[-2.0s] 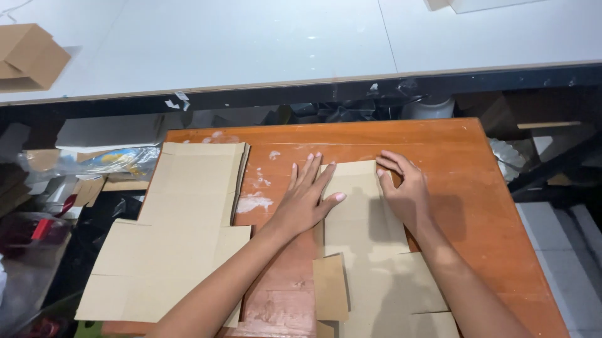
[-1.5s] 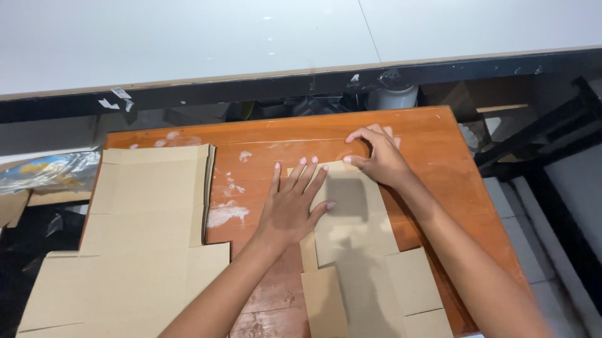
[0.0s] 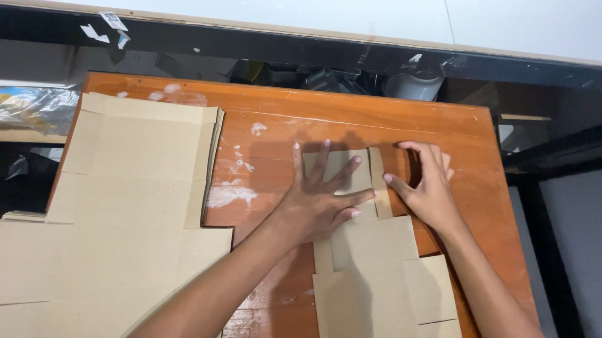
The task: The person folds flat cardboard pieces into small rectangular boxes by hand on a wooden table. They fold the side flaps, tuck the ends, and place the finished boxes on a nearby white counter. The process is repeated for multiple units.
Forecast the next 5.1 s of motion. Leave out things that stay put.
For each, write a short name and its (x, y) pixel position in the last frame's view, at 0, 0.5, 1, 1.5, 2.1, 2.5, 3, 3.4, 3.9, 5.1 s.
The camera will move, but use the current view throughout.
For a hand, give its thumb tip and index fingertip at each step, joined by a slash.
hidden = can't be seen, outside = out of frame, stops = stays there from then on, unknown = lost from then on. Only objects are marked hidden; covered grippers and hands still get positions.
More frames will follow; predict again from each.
brown cardboard box blank: (369, 255) (370, 255) (370, 254) (372, 258) (373, 264) (370, 259) (372, 259) (361, 261) (355, 259) (355, 256)
left hand: (361, 213)/(378, 196) (360, 213)/(378, 193) (363, 213)/(376, 192) (356, 214)/(379, 191) (372, 249)/(381, 233) (363, 240)/(376, 233) (369, 232)/(380, 230) (374, 245)/(379, 229) (378, 264)/(377, 230) (376, 261)/(373, 229)
right hand: (384, 180)/(399, 147) (385, 208)/(389, 144) (376, 186)/(394, 134) (410, 240)/(418, 206) (391, 240)/(404, 221) (393, 250)/(405, 189) (394, 257)/(421, 195) (405, 307)/(403, 259) (394, 262)/(425, 221) outside/(460, 323)

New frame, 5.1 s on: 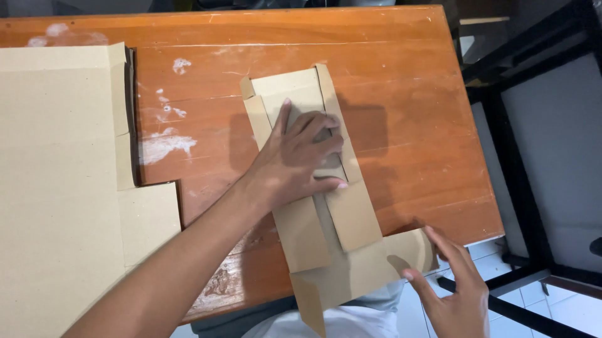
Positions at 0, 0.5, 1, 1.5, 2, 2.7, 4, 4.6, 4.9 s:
brown cardboard box blank: (318, 188) (303, 175) (301, 172) (307, 169) (306, 167) (303, 168) (304, 165) (305, 173) (304, 188)
left hand: (340, 188)/(332, 156) (314, 174)/(318, 134) (360, 280)/(372, 267) (370, 275)/(363, 262) (372, 275)/(356, 263) (369, 269)/(355, 263) (364, 269)/(349, 269) (365, 274)/(354, 265) (382, 305)/(372, 283)
right hand: (403, 267)/(428, 228) (348, 288)/(346, 268) (381, 251)/(375, 237) (366, 246)/(338, 208) (375, 251)/(374, 172) (366, 239)/(376, 176) (363, 251)/(375, 182) (360, 222)/(376, 177) (359, 264)/(375, 187)

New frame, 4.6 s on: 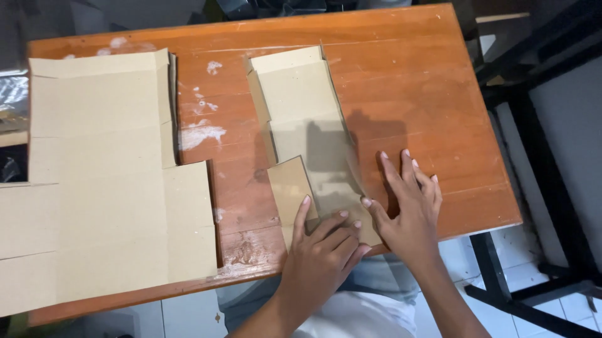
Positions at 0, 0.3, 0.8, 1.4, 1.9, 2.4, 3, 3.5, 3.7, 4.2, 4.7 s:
brown cardboard box blank: (313, 152) (311, 161) (312, 165) (309, 153) (298, 146) (307, 153) (320, 173) (314, 169) (311, 156) (308, 161) (313, 169)
left hand: (368, 243)/(358, 236) (380, 264)/(371, 244) (293, 257)/(318, 213) (312, 292)/(281, 204) (283, 193)/(245, 155) (273, 178)/(248, 140) (286, 230)/(261, 146) (275, 167)/(269, 149) (249, 163)/(240, 153) (242, 157)/(254, 141) (248, 157)/(256, 142)
right hand: (364, 197)/(380, 157) (361, 231)/(376, 163) (362, 261)/(350, 184) (375, 187)/(382, 180) (367, 172)/(343, 164) (364, 195)/(354, 136) (360, 166)/(366, 137) (356, 147)/(344, 121) (358, 137)/(360, 158) (357, 130)/(371, 154) (367, 138)/(386, 117)

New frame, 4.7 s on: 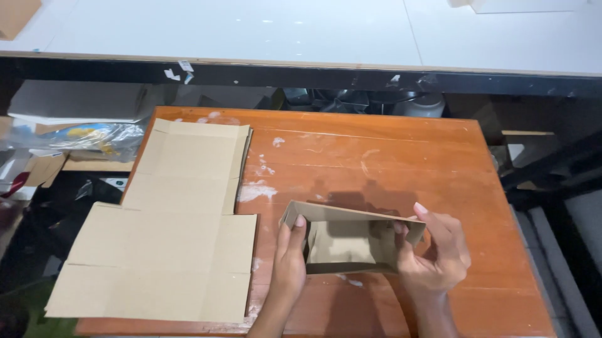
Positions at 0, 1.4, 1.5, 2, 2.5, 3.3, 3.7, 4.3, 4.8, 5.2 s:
brown cardboard box blank: (352, 239) (354, 234) (351, 227) (359, 229) (362, 231) (360, 240) (355, 243) (355, 240) (356, 235) (356, 234)
left hand: (298, 219)/(304, 207) (328, 232)/(315, 213) (316, 230)/(313, 208) (312, 227)/(317, 220) (320, 234)/(325, 213) (315, 221)/(312, 199) (339, 327)/(294, 226) (321, 238)/(306, 201) (307, 243)/(310, 203) (305, 233)/(313, 211)
right hand: (402, 222)/(420, 208) (408, 207)/(412, 201) (417, 197)/(409, 189) (421, 193)/(414, 184) (413, 225)/(440, 186) (397, 204)/(387, 219) (397, 210)/(389, 219) (406, 236)/(399, 242) (382, 256)/(391, 239) (387, 258)/(415, 202)

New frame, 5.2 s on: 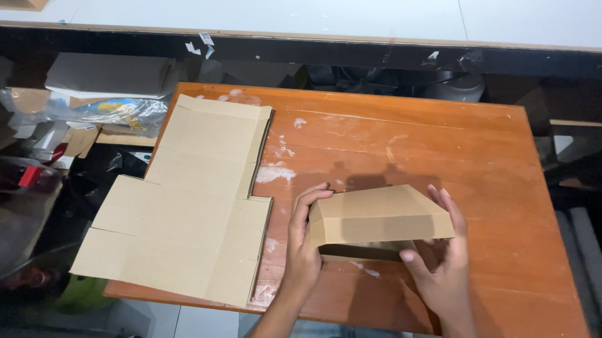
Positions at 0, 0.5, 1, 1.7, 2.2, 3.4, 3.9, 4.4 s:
brown cardboard box blank: (374, 223) (367, 231) (363, 222) (362, 216) stops
left hand: (321, 219)/(331, 196) (318, 221)/(325, 195) (315, 213)/(317, 192) (289, 208)/(298, 193) (301, 215)/(303, 186) (319, 229)/(309, 187) (320, 221)/(317, 204) (324, 248)/(317, 210)
right hand: (406, 251)/(442, 194) (420, 264)/(429, 228) (420, 249)/(415, 228) (417, 245)/(414, 228) (413, 238)/(414, 227) (415, 236)/(413, 224) (411, 241)/(418, 227) (412, 242)/(414, 227)

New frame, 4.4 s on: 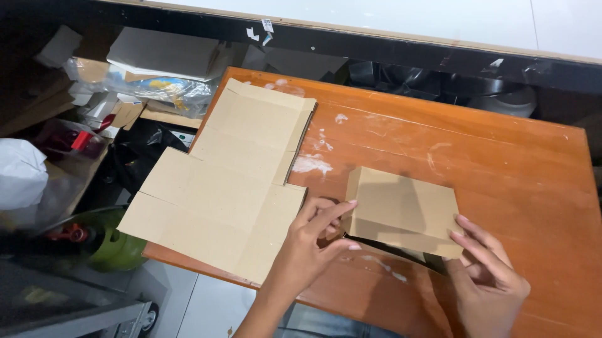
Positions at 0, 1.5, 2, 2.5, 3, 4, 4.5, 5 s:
brown cardboard box blank: (402, 216) (407, 220) (412, 219) (413, 218) (410, 216) (388, 223) outside outside
left hand: (358, 243)/(355, 204) (364, 249)/(357, 227) (367, 249)/(358, 224) (367, 246)/(376, 215) (359, 244)/(367, 226) (335, 265)/(367, 174) (238, 236)/(235, 216) (240, 219)/(241, 220)
right hand: (449, 250)/(452, 235) (461, 261)/(449, 246) (444, 267)/(452, 245) (447, 261)/(455, 239) (448, 258)/(449, 240) (410, 256)/(420, 184) outside outside

